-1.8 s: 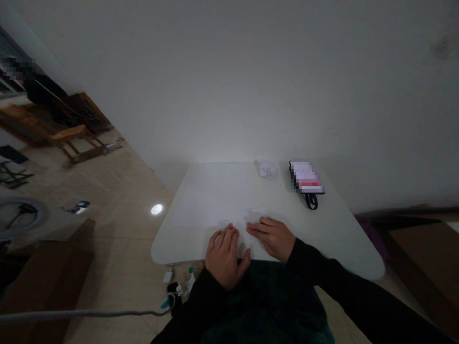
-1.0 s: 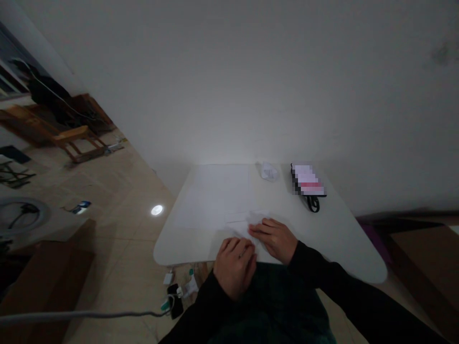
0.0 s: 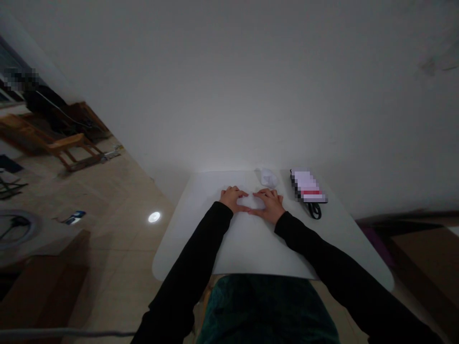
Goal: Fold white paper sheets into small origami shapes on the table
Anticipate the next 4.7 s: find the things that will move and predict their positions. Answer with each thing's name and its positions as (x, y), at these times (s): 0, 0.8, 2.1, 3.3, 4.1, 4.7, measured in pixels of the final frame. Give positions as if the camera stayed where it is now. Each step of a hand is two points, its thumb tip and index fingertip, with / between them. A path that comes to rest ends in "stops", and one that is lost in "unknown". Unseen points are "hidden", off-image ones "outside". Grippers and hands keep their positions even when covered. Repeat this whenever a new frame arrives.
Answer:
left hand: (249, 211)/(247, 196) (249, 210)/(246, 201) (255, 220)/(251, 206) (256, 220)/(250, 205) (227, 209)/(236, 207) (232, 204)/(235, 203)
right hand: (248, 212)/(252, 195) (251, 208)/(255, 202) (256, 215)/(248, 209) (259, 215)/(251, 206) (271, 214)/(267, 205) (261, 220)/(265, 205)

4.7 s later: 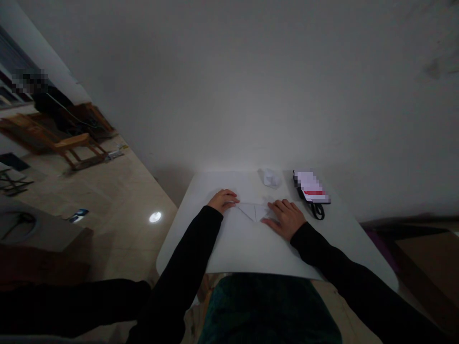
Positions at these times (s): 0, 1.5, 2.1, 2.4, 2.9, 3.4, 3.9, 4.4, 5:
folded white paper: (255, 210) (249, 212) (256, 212) (255, 213) (257, 214) (260, 215) stops
left hand: (236, 203)/(239, 202) (248, 209)/(246, 207) (259, 222)/(256, 198) (258, 222)/(254, 202) (258, 222)/(257, 210) stops
right hand: (265, 220)/(269, 205) (254, 211)/(255, 206) (261, 206)/(260, 207) (260, 208)/(258, 208) (264, 218)/(256, 213) (266, 222)/(258, 213) (265, 224)/(257, 214) (273, 221)/(267, 212) (273, 221)/(266, 210)

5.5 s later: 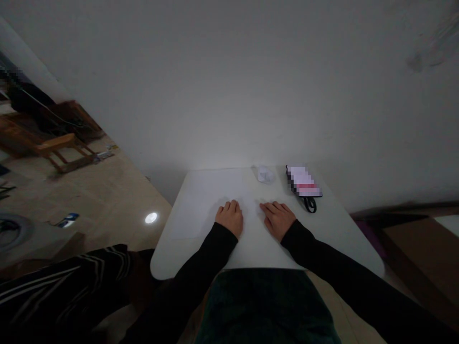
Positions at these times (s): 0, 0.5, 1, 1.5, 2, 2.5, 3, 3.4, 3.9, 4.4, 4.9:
folded white paper: (252, 211) (251, 209) (247, 209) (245, 202) (250, 184) (256, 179) (257, 188) (252, 188) (252, 179) stops
left hand: (240, 212)/(239, 204) (240, 200)/(232, 204) (240, 213)/(235, 202) (243, 191)/(239, 178) (244, 177)/(242, 172) (254, 181)/(243, 174) (252, 179)/(239, 176) (243, 177)/(236, 175) (245, 174)/(241, 167) (256, 180)/(241, 174) (261, 182)/(257, 183)
right hand: (267, 217)/(260, 206) (264, 214)/(261, 206) (262, 213)/(260, 205) (253, 200)/(252, 200) (258, 187)/(260, 187) (261, 187)/(264, 183) (257, 193)/(256, 191) (254, 200)/(251, 190) (260, 195)/(255, 190) (261, 191)/(260, 187) (263, 188)/(266, 187)

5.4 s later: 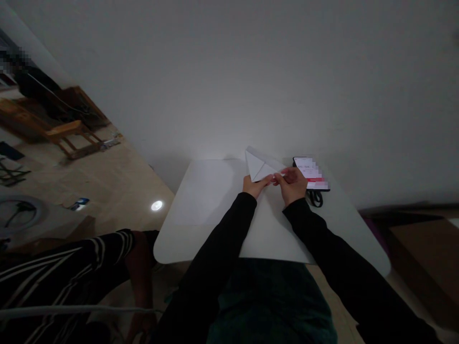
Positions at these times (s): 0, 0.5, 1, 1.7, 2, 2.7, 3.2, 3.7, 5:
folded white paper: (263, 166) (272, 168) (274, 172) (268, 166) (268, 165) (267, 175) (260, 174) (266, 167) (260, 166)
left hand: (272, 177)/(268, 174) (267, 177)/(260, 159) (266, 181)/(263, 167) (257, 171)/(254, 172) (250, 161)/(251, 169) (254, 174)/(250, 170) (248, 170)/(240, 162) (250, 165)/(250, 166) (258, 169)/(248, 162)
right hand: (275, 174)/(284, 173) (287, 168)/(294, 166) (287, 171)/(292, 164) (282, 171)/(280, 171) (283, 170)/(282, 168) (280, 174)/(279, 170) (274, 179)/(273, 174) (279, 171)/(277, 171) (267, 176)/(265, 178)

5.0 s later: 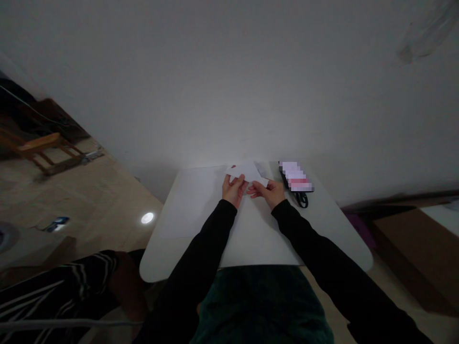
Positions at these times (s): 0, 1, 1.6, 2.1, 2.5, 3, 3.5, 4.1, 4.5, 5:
folded white paper: (247, 173) (247, 184) (247, 179) (252, 172) (253, 173) (251, 181) (254, 181) (250, 170) (250, 171) (244, 174)
left hand: (245, 176)/(235, 169) (247, 190)/(242, 191) (243, 183)/(239, 180) (240, 175)/(238, 170) (240, 175)/(238, 176) (243, 179)/(241, 178) (245, 181)/(243, 182) (237, 173)/(234, 174) (242, 174)/(234, 169) (245, 176)/(242, 183)
right hand: (254, 183)/(253, 184) (259, 185)/(257, 185) (260, 182)/(259, 182) (263, 178)/(262, 178) (264, 179)/(262, 179) (258, 186)/(256, 180) (256, 187)/(260, 190) (263, 178)/(263, 176) (264, 178)/(268, 177) (261, 180)/(261, 179)

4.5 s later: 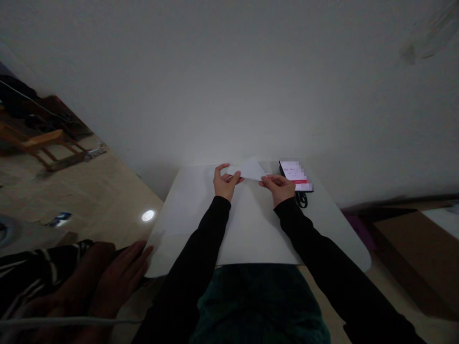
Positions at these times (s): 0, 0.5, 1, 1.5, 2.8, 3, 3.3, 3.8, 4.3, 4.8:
left hand: (241, 173)/(233, 168) (244, 176)/(241, 182) (247, 177)/(239, 184) (244, 174)/(239, 183) (242, 171)/(244, 173) (240, 170)/(243, 174) (242, 172)/(240, 170) (242, 174)/(240, 174) (242, 175)/(240, 177) (242, 175)/(243, 177)
right hand: (263, 178)/(267, 177) (259, 180)/(260, 179) (258, 181)/(256, 181) (258, 182)/(254, 182) (267, 174)/(267, 174) (268, 173)/(269, 174) (268, 173)/(269, 175) (267, 175)/(268, 176) (263, 177)/(263, 179) (267, 174)/(267, 177)

